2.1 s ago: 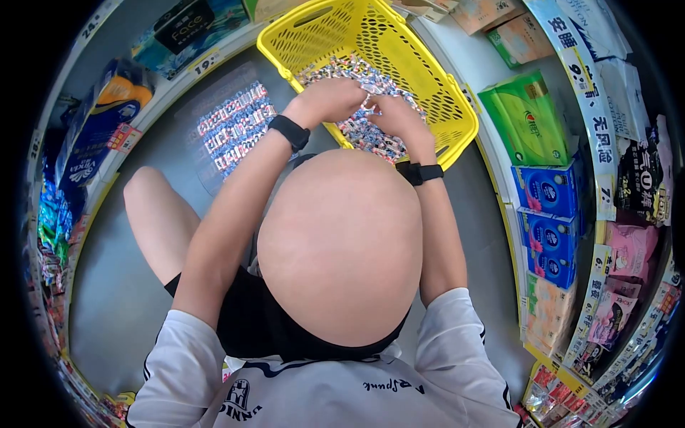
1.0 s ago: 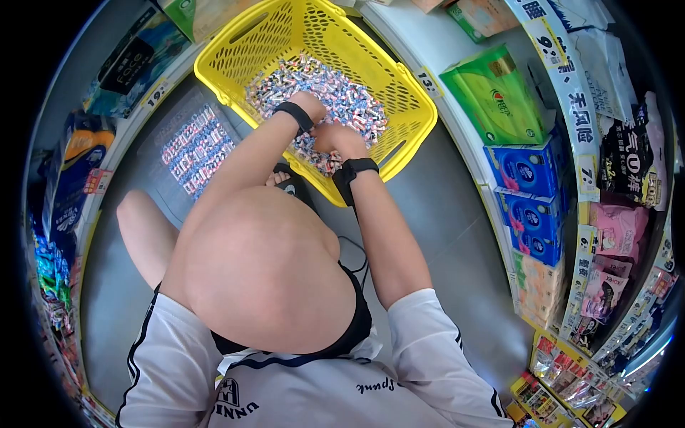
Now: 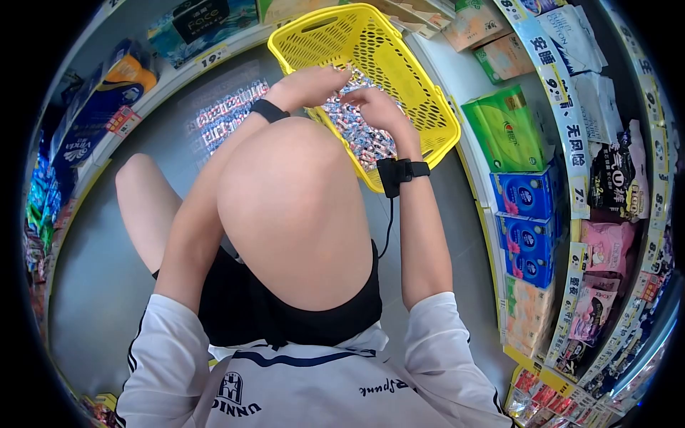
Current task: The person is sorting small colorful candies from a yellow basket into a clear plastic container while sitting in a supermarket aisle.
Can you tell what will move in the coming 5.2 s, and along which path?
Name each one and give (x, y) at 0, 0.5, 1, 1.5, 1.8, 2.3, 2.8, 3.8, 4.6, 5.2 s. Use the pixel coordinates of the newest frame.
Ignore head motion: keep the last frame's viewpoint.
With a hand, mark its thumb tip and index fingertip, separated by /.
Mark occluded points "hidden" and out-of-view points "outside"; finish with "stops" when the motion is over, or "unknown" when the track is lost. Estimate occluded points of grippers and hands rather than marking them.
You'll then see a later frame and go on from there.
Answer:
small blue and white wrapped candy: (341, 93) (273, 96) (246, 122) (240, 134) (234, 131) (224, 123) (226, 124) (228, 125) hidden hidden
left hand: (324, 90)/(342, 80) (268, 100)/(271, 90) (242, 126)/(241, 121) (242, 137)/(237, 134) (236, 133)/(231, 132) (226, 141)/(216, 126) (229, 146)/(219, 126) (234, 150)/(221, 128) (227, 133)/(228, 119) (254, 110)/(259, 103)
right hand: (360, 105)/(340, 99) (296, 97)/(282, 94) (249, 122)/(247, 112) (239, 132)/(243, 130) (233, 129)/(237, 125) (226, 120)/(231, 118) (228, 124)/(230, 118) (231, 125)/(229, 118) (240, 117)/(234, 112) (269, 108)/(267, 104)

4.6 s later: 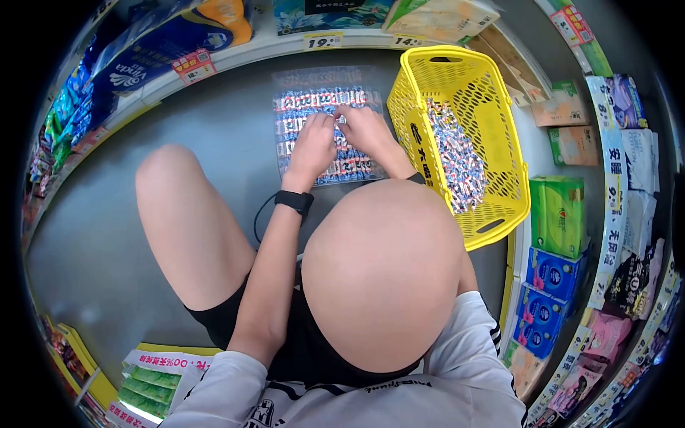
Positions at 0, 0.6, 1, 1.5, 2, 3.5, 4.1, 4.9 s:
small blue and white wrapped candy: hidden hidden hidden hidden hidden hidden (441, 123) (416, 108)
left hand: (325, 133)/(332, 118) (383, 128)/(390, 123) (440, 131)/(447, 129) (464, 144)/(462, 145) (454, 145)/(452, 145) (460, 153)/(451, 148) (428, 114)/(434, 114) (411, 107)/(409, 97)
right hand: (345, 122)/(339, 113) (396, 132)/(393, 126) (450, 136)/(448, 129) (454, 160)/(455, 151) (444, 176)/(439, 173) (453, 170)/(449, 151) (432, 127)/(432, 121) (415, 111)/(415, 105)

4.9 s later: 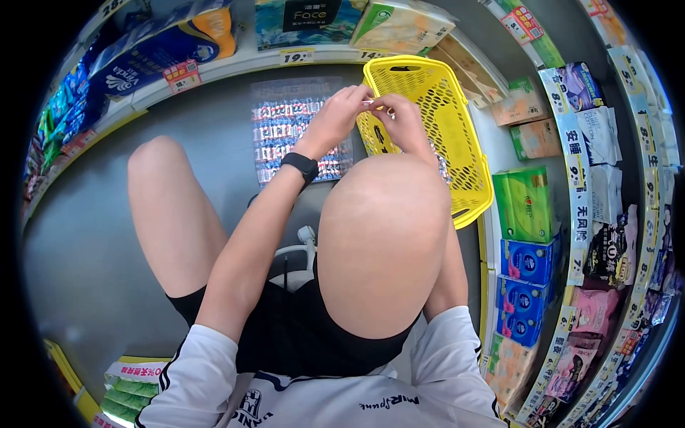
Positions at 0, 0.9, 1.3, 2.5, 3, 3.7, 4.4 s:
small blue and white wrapped candy: (375, 106) (309, 126) (303, 130) (294, 128) (294, 127) (295, 127) hidden
left hand: (370, 105)/(368, 96) (308, 130)/(304, 128) (306, 136)/(301, 135) (286, 147)/(286, 127) (288, 149)/(287, 127) (287, 147)/(287, 124) (311, 119)/(315, 113)
right hand: (375, 110)/(375, 104) (313, 121)/(315, 115) (302, 131)/(304, 123) (295, 129)/(295, 120) (296, 130)/(295, 121) (294, 129)/(296, 119) (322, 120)/(316, 112)

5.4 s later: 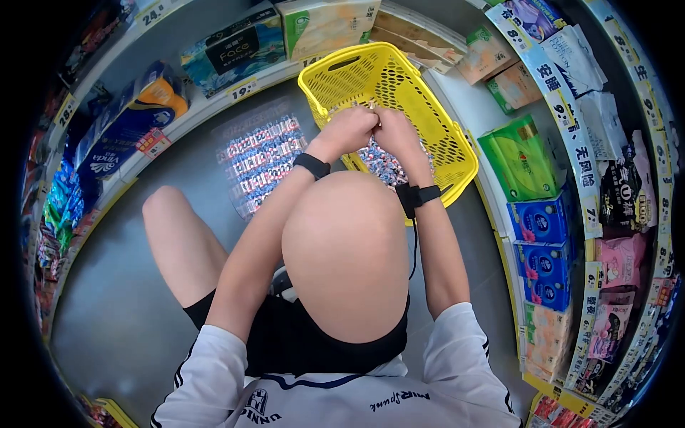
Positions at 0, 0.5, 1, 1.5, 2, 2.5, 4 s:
small blue and white wrapped candy: hidden hidden hidden hidden (396, 152) (395, 150) (340, 120)
left hand: (368, 122)/(371, 122) (391, 130)/(393, 130) (384, 144)/(380, 143) (379, 148)/(389, 153) (388, 150)/(388, 150) (390, 152)/(387, 149) (337, 123)/(338, 115)
right hand: (378, 123)/(373, 112) (399, 141)/(396, 136) (394, 155)/(391, 150) (397, 160)/(387, 151) (392, 159)/(388, 150) (386, 154)/(386, 150) (340, 130)/(342, 119)

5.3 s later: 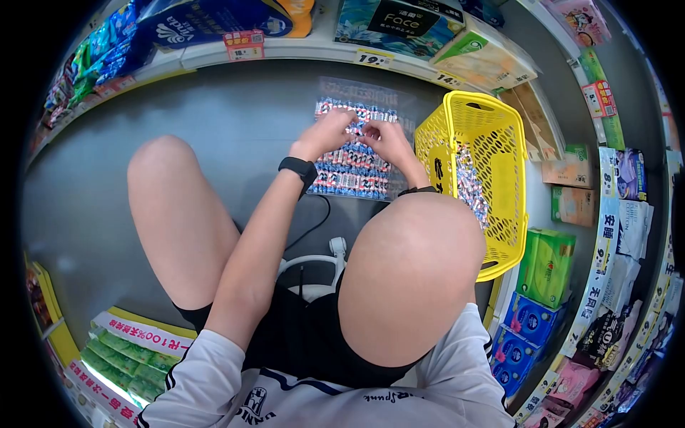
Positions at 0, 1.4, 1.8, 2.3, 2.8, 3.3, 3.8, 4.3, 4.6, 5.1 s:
left hand: (353, 132)/(356, 117) (345, 146)/(349, 135) (340, 149)/(350, 133) (337, 150)/(351, 133) (344, 148)/(358, 133) (395, 140)/(404, 133) (467, 166)/(465, 159) (489, 191)/(487, 185) (468, 196)/(472, 197) (463, 199)/(462, 197)
right hand: (362, 137)/(364, 129) (359, 138)/(360, 133) (359, 138)/(360, 132) (359, 138)/(360, 131) (364, 142)/(365, 136) (395, 149)/(397, 147) (467, 173)/(465, 168) (474, 195)/(473, 186) (470, 209)/(471, 200) (464, 212)/(463, 203)

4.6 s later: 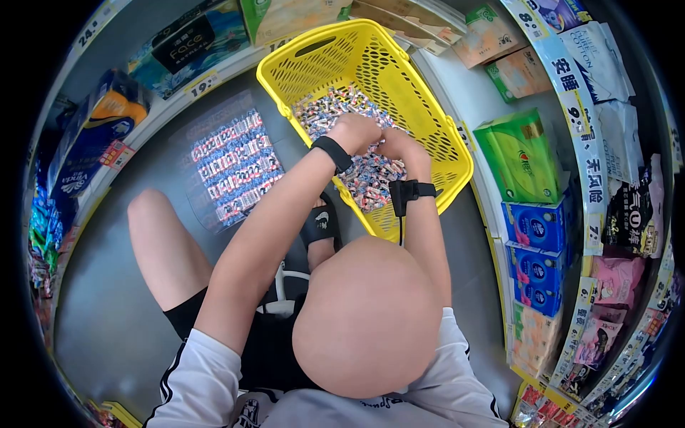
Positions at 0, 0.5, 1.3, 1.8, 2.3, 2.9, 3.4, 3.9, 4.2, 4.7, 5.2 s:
small blue and white wrapped candy: hidden hidden hidden (375, 127) (317, 119) (245, 149) (223, 160) (231, 166) (237, 164) (230, 153) (233, 154)
left hand: (357, 141)/(366, 139) (366, 144)/(366, 143) (370, 145)/(371, 139) (355, 134)/(359, 130) (305, 134)/(313, 117) (237, 152)/(235, 144) (217, 164)/(218, 162) (231, 171)/(231, 170) (237, 170)/(238, 165) (234, 186)/(223, 154) (233, 184)/(226, 155)
right hand: (376, 151)/(375, 139) (379, 155)/(375, 145) (381, 155)/(375, 137) (373, 135)/(363, 128) (317, 129)/(314, 117) (248, 152)/(244, 139) (225, 157)/(225, 145) (231, 165)/(228, 158) (237, 158)/(234, 154) (232, 151)/(230, 141) (240, 154)/(232, 146)

